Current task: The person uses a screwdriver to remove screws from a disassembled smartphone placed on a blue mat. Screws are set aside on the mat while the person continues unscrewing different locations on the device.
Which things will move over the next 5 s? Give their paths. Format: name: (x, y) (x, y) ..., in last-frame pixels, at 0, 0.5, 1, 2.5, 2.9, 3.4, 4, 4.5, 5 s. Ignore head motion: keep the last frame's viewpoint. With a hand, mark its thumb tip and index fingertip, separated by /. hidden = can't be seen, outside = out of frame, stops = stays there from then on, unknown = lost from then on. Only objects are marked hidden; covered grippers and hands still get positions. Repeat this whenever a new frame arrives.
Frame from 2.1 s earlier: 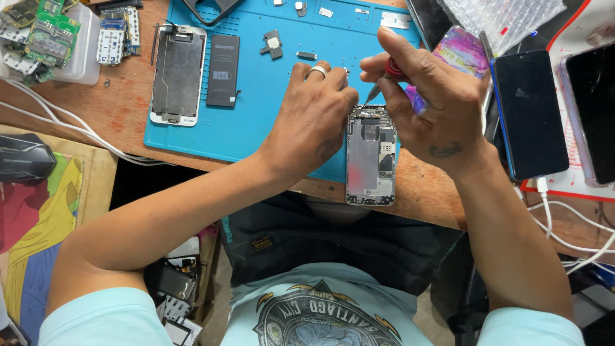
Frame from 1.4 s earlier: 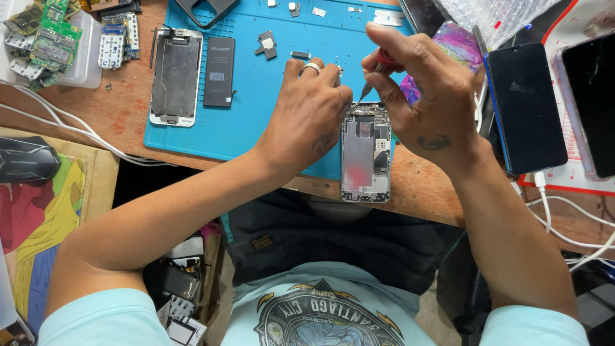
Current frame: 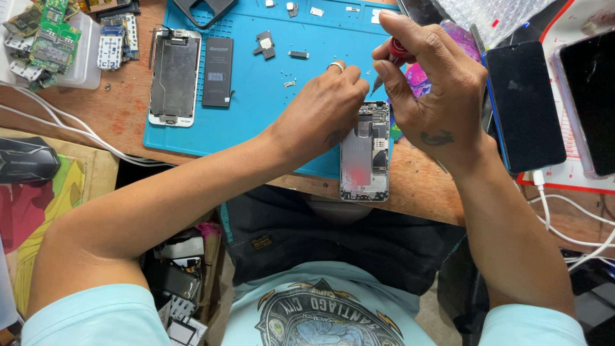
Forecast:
red-capped precision screwdriver: (386, 65) (384, 66) (379, 74) (368, 80) (368, 82) (370, 75) (377, 65) stops
left hand: (345, 115)/(350, 100) (347, 116)/(354, 98) (347, 105)/(342, 103) (352, 103)/(347, 93) (351, 104)/(348, 96) (348, 105)/(345, 99) (349, 106)/(346, 102) (348, 109)/(347, 102) (343, 112)/(350, 97)
right hand: (378, 60)/(387, 22) (377, 62)/(386, 22) (370, 69)/(378, 36) (355, 91)/(357, 44) (363, 82)/(359, 42) (362, 71)/(365, 30) (375, 64)/(383, 23) (376, 60)/(383, 24) (377, 58)/(384, 23)

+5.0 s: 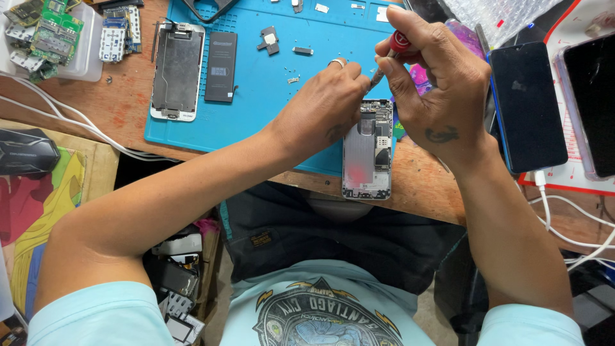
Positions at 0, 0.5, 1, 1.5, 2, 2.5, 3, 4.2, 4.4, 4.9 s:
red-capped precision screwdriver: (386, 62) (385, 63) (387, 63) (387, 63) (389, 60) (432, 108) (424, 139) hidden hidden hidden
left hand: (347, 110)/(354, 94) (355, 98)/(352, 96) (364, 102)/(351, 99) (355, 99)/(349, 99) (353, 101)/(351, 100) (356, 102)/(355, 100) (355, 105)/(358, 104) (333, 200)/(347, 176) (333, 201)/(349, 174) (329, 203)/(353, 171)
right hand: (385, 55)/(394, 19) (385, 57)/(392, 21) (385, 57)/(392, 20) (385, 57)/(394, 20) (388, 56)/(398, 21) (420, 103)/(433, 70) (408, 140)/(417, 108) (366, 106)/(358, 89) stops

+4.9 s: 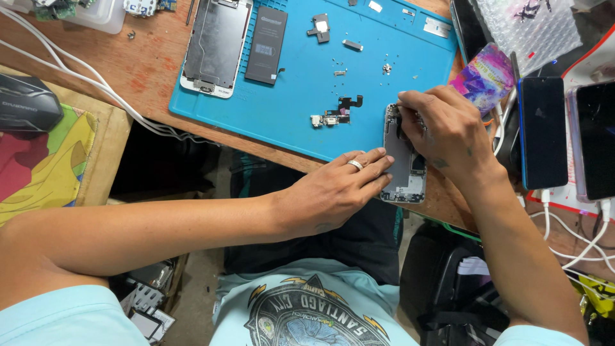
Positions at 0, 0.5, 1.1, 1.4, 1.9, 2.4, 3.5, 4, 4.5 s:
right hand: (406, 109)/(405, 95) (410, 103)/(415, 92) (405, 111)/(408, 91) (406, 108)/(409, 92) (409, 108)/(414, 93) (407, 108)/(411, 92) (469, 134)/(477, 124) (505, 148)/(513, 143) (504, 131)/(508, 125)

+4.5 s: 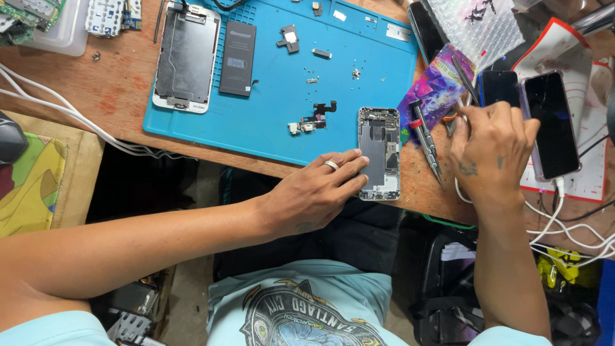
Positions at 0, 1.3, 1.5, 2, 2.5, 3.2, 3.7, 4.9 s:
red-capped precision screwdriver: (427, 147) (427, 147) (427, 147) (427, 147) (427, 147) (427, 147) (427, 147) (436, 119)
long metal tweezers: (468, 86) (473, 82) (475, 65) (433, 74) (413, 73) (402, 72) (406, 59) (401, 104)
right hand: (461, 123)/(464, 117) (458, 96)/(471, 91) (463, 78)/(476, 69) (406, 89)/(416, 82) (391, 92)/(402, 81) (388, 94)/(396, 80) (388, 85)/(395, 69) (435, 126)/(453, 117)

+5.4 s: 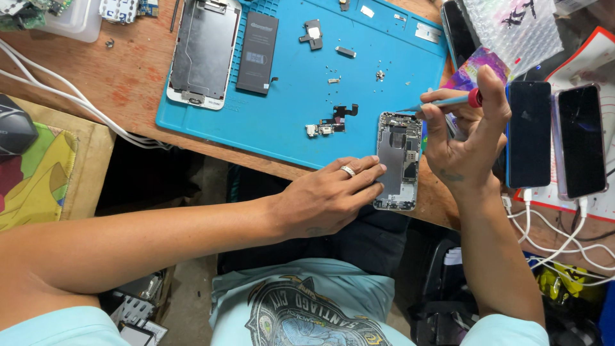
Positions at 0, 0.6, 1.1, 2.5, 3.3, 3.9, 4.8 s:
red-capped precision screwdriver: (444, 104) (442, 104) (441, 105) (434, 103) (440, 100) (450, 100) (402, 118)
right hand: (425, 104)/(480, 73) (424, 109)/(477, 74) (423, 108)/(475, 82) (418, 115)/(466, 78) (420, 105)/(472, 63) (443, 102)/(491, 75) (398, 113)/(401, 111)

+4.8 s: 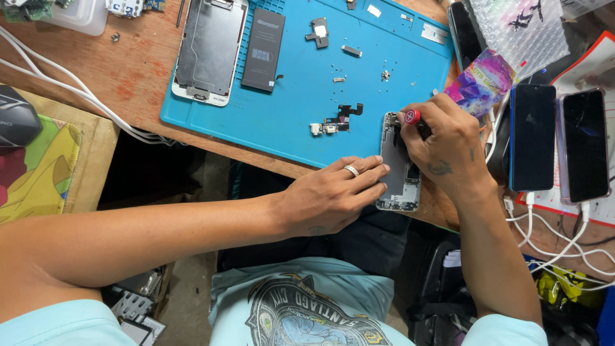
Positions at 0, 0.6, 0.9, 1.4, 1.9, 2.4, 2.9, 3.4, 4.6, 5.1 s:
red-capped precision screwdriver: (409, 118) (402, 122) (404, 122) (445, 144) (454, 166) stops
long metal tweezers: (451, 118) (451, 118) (451, 118) (451, 118) (451, 118) (448, 122) (468, 77) (443, 68) (423, 63) (429, 60)
right hand: (404, 113)/(407, 111) (403, 125)/(405, 112) (406, 124)/(406, 112) (442, 143)/(447, 130) (458, 143)/(466, 143) (462, 141)/(468, 127) (450, 105)/(467, 82) (418, 95)/(416, 85) (407, 94)/(405, 82) (409, 91)/(408, 78)

